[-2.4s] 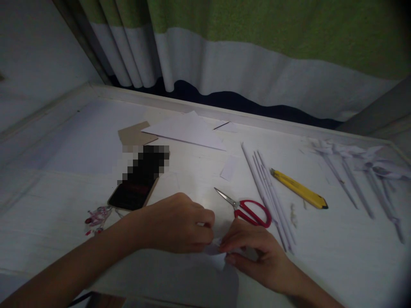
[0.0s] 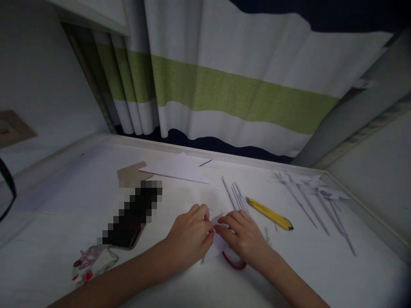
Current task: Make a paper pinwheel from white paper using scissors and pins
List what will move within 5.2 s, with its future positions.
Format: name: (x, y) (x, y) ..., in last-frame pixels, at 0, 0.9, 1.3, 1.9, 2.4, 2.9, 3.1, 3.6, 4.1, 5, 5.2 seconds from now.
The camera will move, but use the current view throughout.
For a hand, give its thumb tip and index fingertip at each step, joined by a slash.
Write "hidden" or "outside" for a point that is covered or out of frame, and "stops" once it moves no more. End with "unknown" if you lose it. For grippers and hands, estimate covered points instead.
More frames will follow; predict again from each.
white paper pinwheel head: (217, 233) (226, 231) (222, 232) (219, 252) (221, 248) (217, 237) (224, 241) (216, 235) (213, 230) (220, 231) (223, 236)
yellow utility knife: (271, 215) (267, 211) (264, 207) (246, 243) (245, 241) (238, 232) (259, 202) (256, 225) (242, 248) (289, 218) (269, 233)
left hand: (212, 232)/(211, 237) (217, 226)/(220, 233) (216, 224)/(219, 227) (215, 232)/(216, 237) (217, 229)/(220, 238) (213, 218)/(214, 229) (212, 233)/(215, 244) (211, 225)/(214, 233) (210, 229)/(214, 236) (215, 233)/(214, 239) (217, 231)/(216, 238)
right hand: (220, 232)/(217, 230) (265, 213)/(264, 206) (265, 215)/(257, 200) (252, 254)/(240, 231) (251, 255)/(238, 230) (243, 246)/(233, 222) (266, 218)/(260, 200) (262, 238)/(250, 217) (252, 264)/(238, 236) (288, 231)/(291, 207) (272, 249)/(269, 223)

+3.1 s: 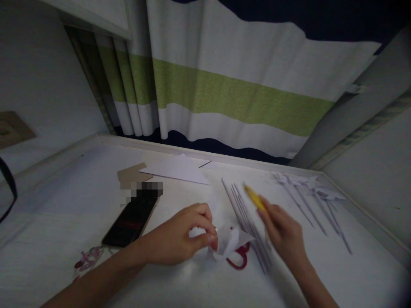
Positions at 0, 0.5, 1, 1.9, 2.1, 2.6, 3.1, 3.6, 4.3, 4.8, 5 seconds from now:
white paper pinwheel head: (226, 240) (218, 235) (215, 230) (222, 230) (225, 235) (220, 223) (219, 216) (224, 226) (220, 215) (223, 212) (224, 212)
yellow utility knife: (259, 203) (256, 225) (243, 248) (288, 218) (269, 233) (248, 249) (248, 249) (282, 211) (247, 250) stops
left hand: (214, 232)/(217, 243) (213, 225)/(216, 232) (212, 229)/(216, 236) (217, 233)/(216, 238) (219, 231)/(218, 237) (215, 232)/(218, 238) (214, 228)/(218, 237) (215, 229)/(217, 237) (213, 227)/(217, 235) stops
right hand: (265, 218)/(260, 201) (262, 238)/(251, 217) (253, 262)/(240, 235) (287, 230)/(290, 207) (272, 248)/(269, 222) (257, 264)/(245, 235) (257, 263)/(247, 235) (281, 233)/(283, 211) (255, 267)/(246, 236) (256, 267)/(250, 238) (256, 265)/(250, 237)

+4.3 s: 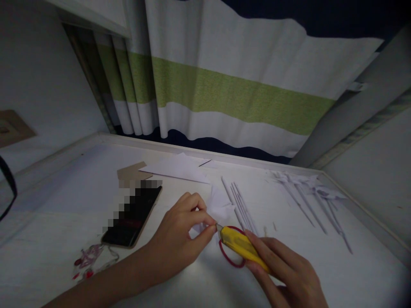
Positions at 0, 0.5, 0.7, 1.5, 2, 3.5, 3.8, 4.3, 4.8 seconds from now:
white paper pinwheel head: (218, 212) (221, 209) (223, 209) (226, 219) (227, 223) (221, 220) (219, 225) (203, 197) (202, 189)
yellow utility knife: (245, 247) (247, 247) (247, 246) (272, 228) (275, 234) stops
red-handled scissors: (228, 250) (228, 250) (228, 250) (228, 250) (228, 250) (228, 250) (228, 250) (225, 238) (259, 223)
left hand: (211, 224)/(215, 233) (213, 224)/(217, 234) (214, 224)/(217, 231) (218, 225)/(220, 232) (215, 226)/(220, 230) (212, 230)/(216, 242) (210, 231)/(211, 240) (195, 201)/(197, 202) (193, 197)/(196, 199)
right hand: (254, 264)/(245, 234) (255, 264)/(248, 235) (254, 262)/(248, 234) (270, 228)/(273, 224) (251, 238)/(244, 223) (228, 234)/(223, 231) (250, 222)/(244, 219) (234, 245)/(228, 241) (262, 241)/(254, 217)

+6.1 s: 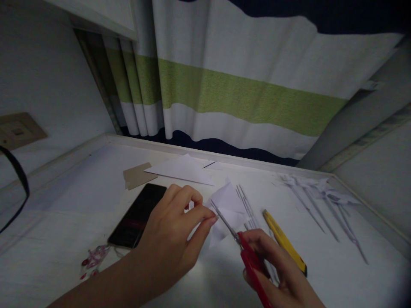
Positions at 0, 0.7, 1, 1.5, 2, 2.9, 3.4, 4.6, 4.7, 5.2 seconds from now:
white paper pinwheel head: (225, 212) (226, 213) (233, 223) (230, 220) (231, 221) (229, 224) (206, 199) (205, 212) (205, 214) (207, 224)
red-handled scissors: (245, 246) (246, 249) (246, 250) (250, 256) (249, 253) (293, 250) (238, 263) stops
left hand: (210, 217)/(214, 220) (210, 218)/(215, 222) (217, 230)/(223, 237) (215, 223)/(219, 228) (216, 227)/(222, 233) (215, 224)/(219, 229) (200, 196)/(198, 199) (201, 208)/(199, 212) (203, 209)/(200, 214) (206, 216)/(202, 222)
right hand: (249, 271)/(240, 241) (246, 273)/(239, 247) (241, 291)/(240, 258) (250, 299)/(244, 256) (247, 285)/(243, 262) (279, 261)/(275, 240) (240, 272)/(240, 261) (235, 245)/(224, 229) (225, 241)/(212, 231) (219, 223)/(214, 223)

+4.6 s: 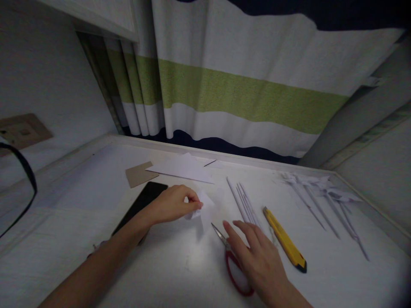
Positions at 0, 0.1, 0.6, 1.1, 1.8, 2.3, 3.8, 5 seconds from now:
white paper pinwheel head: (204, 208) (205, 210) (206, 220) (212, 223) (212, 224) (211, 223) (211, 235) (213, 239)
left hand: (201, 204)/(199, 208) (202, 205)/(200, 210) (205, 212)/(201, 218) (211, 217)/(212, 220) (210, 217)/(210, 222) (208, 215)/(206, 218) (209, 232)/(210, 231) (211, 234)/(213, 236)
right hand: (234, 240)/(223, 225) (224, 236)/(212, 226) (218, 218)/(213, 219) (219, 217)/(213, 214) (218, 218)/(211, 217) (224, 222)/(216, 220) (217, 231)/(214, 234) (220, 232)/(216, 235)

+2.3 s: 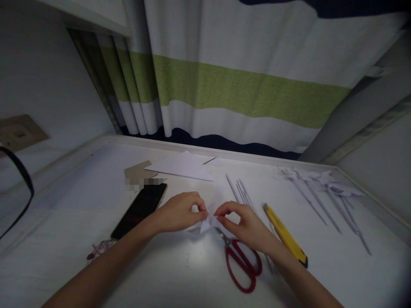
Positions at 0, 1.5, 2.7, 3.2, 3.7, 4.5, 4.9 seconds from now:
white paper pinwheel head: (210, 221) (210, 233) (213, 237) (212, 236) (211, 238) (210, 241) (212, 234)
left hand: (207, 213)/(205, 216) (209, 229)/(209, 229) (210, 232)/(213, 234) (210, 230)/(212, 231) (211, 234)/(212, 235) (207, 238)/(211, 239) (211, 229)/(211, 232)
right hand: (223, 220)/(215, 218) (217, 229)/(214, 232) (220, 230)/(216, 232) (219, 235)/(213, 233) (217, 235)/(213, 234) (216, 238)/(213, 238) (218, 239)/(212, 236)

